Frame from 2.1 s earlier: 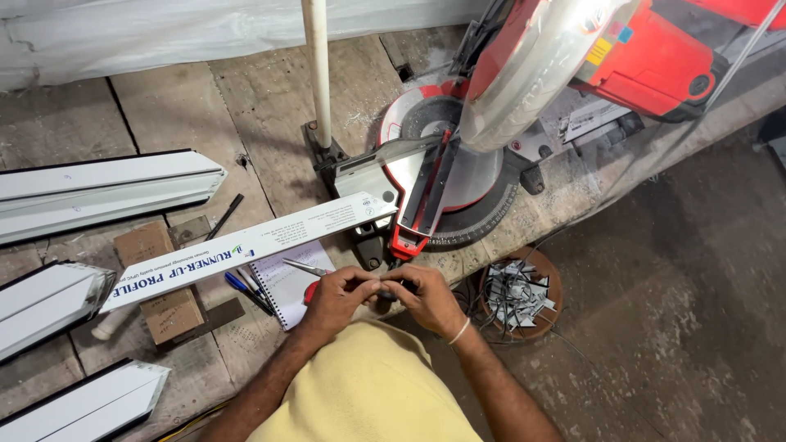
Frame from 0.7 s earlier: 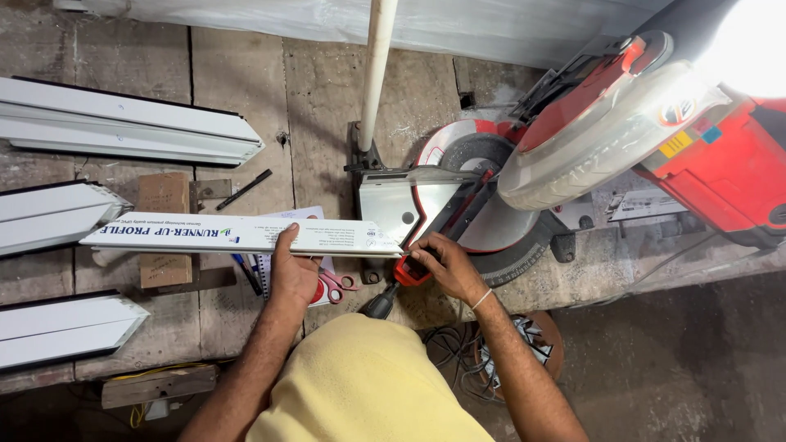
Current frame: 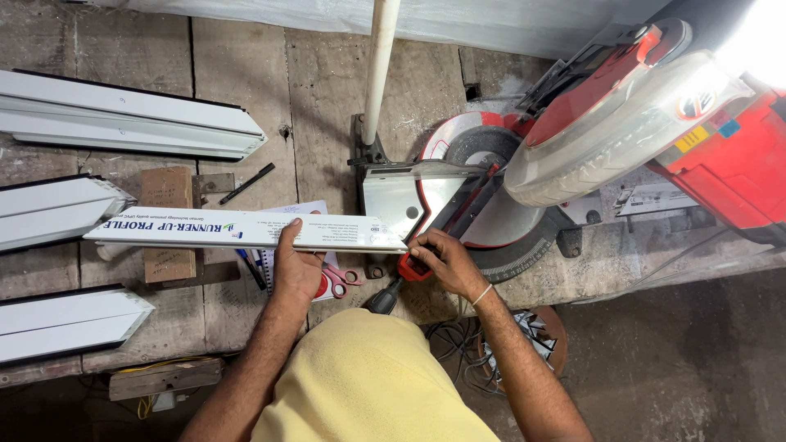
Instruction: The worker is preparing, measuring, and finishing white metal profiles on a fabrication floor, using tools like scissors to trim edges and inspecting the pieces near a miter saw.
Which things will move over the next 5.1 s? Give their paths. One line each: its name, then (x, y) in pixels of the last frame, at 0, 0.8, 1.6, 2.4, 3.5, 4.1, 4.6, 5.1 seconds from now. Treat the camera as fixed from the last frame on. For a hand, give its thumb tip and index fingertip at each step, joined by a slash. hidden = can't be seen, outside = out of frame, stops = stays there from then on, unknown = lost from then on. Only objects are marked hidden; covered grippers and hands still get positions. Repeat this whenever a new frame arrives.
white mitred profile with printed film: (246, 230) (236, 237) (228, 242) (29, 186) (9, 218) (115, 219) (140, 220) (147, 218)
thin grey sealing strip: (409, 252) (399, 270) (393, 277) (380, 250) (374, 238) (405, 224) hidden hidden
left hand: (297, 222)/(302, 215) (282, 233)/(294, 222) (272, 238)/(285, 229) (198, 196)/(178, 182) (206, 213)/(196, 197) (224, 209)/(218, 189) (226, 208)/(224, 186) (229, 207)/(226, 185)
right hand: (413, 252)/(411, 251) (398, 277)/(393, 267) (389, 285)/(385, 277) (331, 276)/(328, 260) (315, 261)/(314, 249) (329, 253)/(332, 242) (323, 247)/(325, 241) (303, 249)/(302, 242)

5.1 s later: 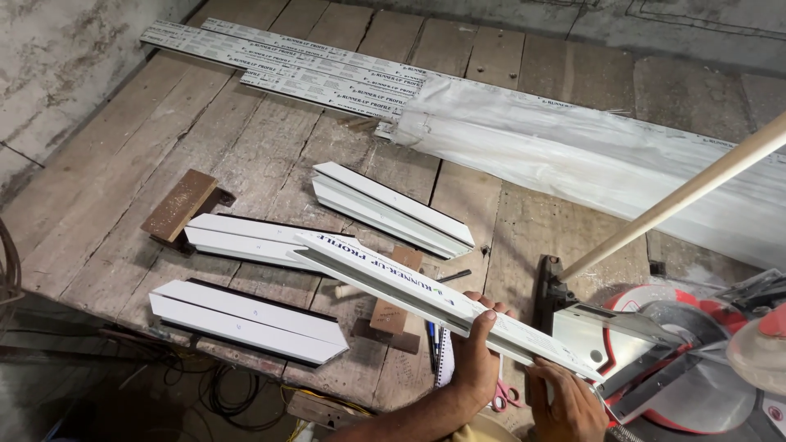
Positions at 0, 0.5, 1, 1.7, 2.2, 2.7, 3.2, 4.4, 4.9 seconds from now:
white mitred profile with printed film: (445, 307) (444, 303) (447, 323) (431, 327) (443, 330) (443, 330) (443, 330) (426, 321) (446, 321)
pink-handled scissors: (502, 386) (502, 386) (504, 391) (511, 433) outside outside outside outside (537, 440)
left hand: (490, 317)/(478, 298) (481, 312)/(480, 293) (466, 329)/(469, 324) (485, 360)/(484, 348) outside/(517, 440) outside (527, 394)/(525, 387) (506, 357)/(508, 354) (493, 376)/(487, 343)
right hand: (531, 373)/(536, 367) (537, 358)/(548, 356) (510, 408)/(514, 403) outside outside outside outside outside outside

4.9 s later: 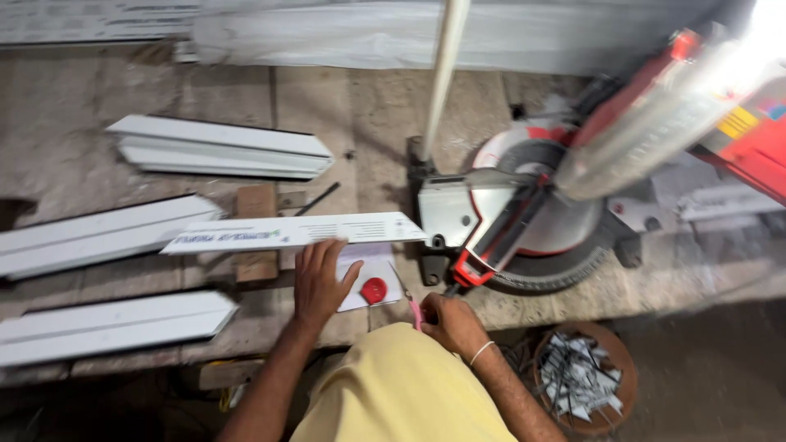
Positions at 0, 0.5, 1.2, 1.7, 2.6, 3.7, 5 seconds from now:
white mitred profile with printed film: (295, 233) (302, 233) (300, 232) (260, 190) (197, 159) (213, 169) (213, 176)
pink-handled scissors: (411, 304) (398, 290) stops
white mitred profile with black seal: (221, 135) (221, 135) (221, 135) (221, 135) (221, 135) (233, 157) (213, 147)
white mitred profile with black seal: (224, 161) (224, 161) (224, 161) (224, 161) hidden hidden (227, 203)
left hand: (360, 266)/(344, 239) (333, 230)/(331, 224) (335, 234)/(332, 227) (274, 191)/(266, 172) (237, 183)/(251, 156) (247, 185)/(242, 156) (237, 192)/(244, 172)
right hand: (419, 323)/(426, 311) (383, 272)/(379, 249) (375, 255)/(371, 245) (376, 283)/(376, 271) (305, 190)/(300, 168) (323, 180)/(320, 160) (315, 203)/(332, 168)

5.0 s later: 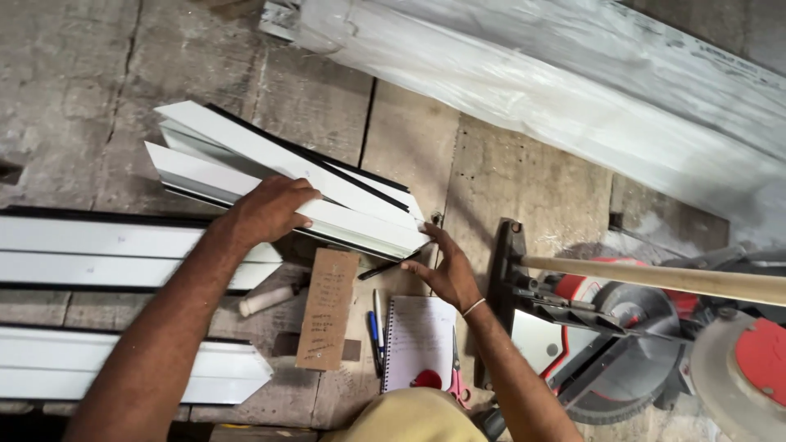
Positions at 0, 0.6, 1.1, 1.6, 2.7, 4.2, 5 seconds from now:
white mitred profile with printed film: (289, 206) (289, 196) (291, 201) (289, 206) (303, 206) (299, 106) (299, 106)
white mitred profile with black seal: (289, 157) (316, 136) (309, 135) (288, 164) (313, 180) (304, 76) (304, 76)
white mitred profile with black seal: (239, 162) (306, 171) (294, 166) hidden hidden hidden hidden
left hand: (308, 226)/(318, 197) (301, 204)/(319, 187) (306, 217)/(315, 187) (311, 218)/(299, 180) (172, 125)/(163, 127) unknown
right hand: (402, 270)/(425, 225) (406, 251)/(429, 214) (395, 191)/(395, 157) (378, 209)/(377, 174) (429, 215)/(438, 203) outside outside

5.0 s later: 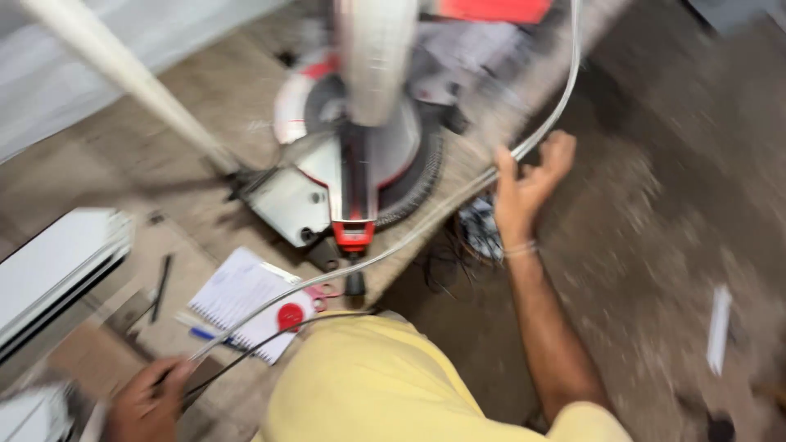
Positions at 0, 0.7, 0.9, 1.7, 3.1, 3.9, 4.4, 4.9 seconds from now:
thin grey sealing strip: (399, 243) (235, 333) (175, 388) (193, 406) (203, 348) (164, 408) (172, 411) (182, 411)
left hand: (186, 369)/(189, 365) (176, 440)/(178, 436) (182, 429)/(182, 422) (193, 416)/(195, 409) outside outside outside outside
right hand: (505, 150)/(539, 133) (275, 260)/(256, 246) (209, 392)/(188, 382) (203, 414)/(188, 405) (220, 349)/(214, 342) (186, 403)/(174, 399) (189, 405)/(180, 403) (196, 397)/(186, 401)

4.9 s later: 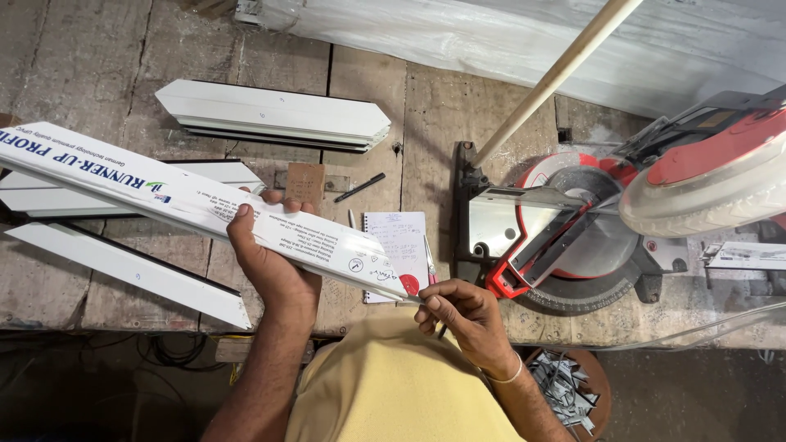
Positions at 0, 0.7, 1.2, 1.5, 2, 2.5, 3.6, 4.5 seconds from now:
white mitred profile with printed film: (196, 205) (192, 202) (188, 202) (201, 194) (232, 172) (262, 171) (297, 232) (308, 246)
thin grey sealing strip: (418, 300) (420, 304) (422, 301) (419, 297) (445, 326) (442, 311) (541, 290) (544, 296)
left hand: (244, 208)/(253, 190) (255, 210)/(258, 188) (252, 208)/(254, 187) (260, 204)/(262, 179) (286, 193)/(290, 166) (319, 195)/(324, 178) (418, 253)/(403, 216) (408, 252)/(391, 218)
right hand: (436, 302)/(423, 296) (425, 323)/(426, 300) (427, 321)/(431, 294) (431, 307)/(423, 299) (438, 296)/(426, 276) (432, 317)/(436, 303) (430, 280)/(437, 267) (472, 276)/(479, 271)

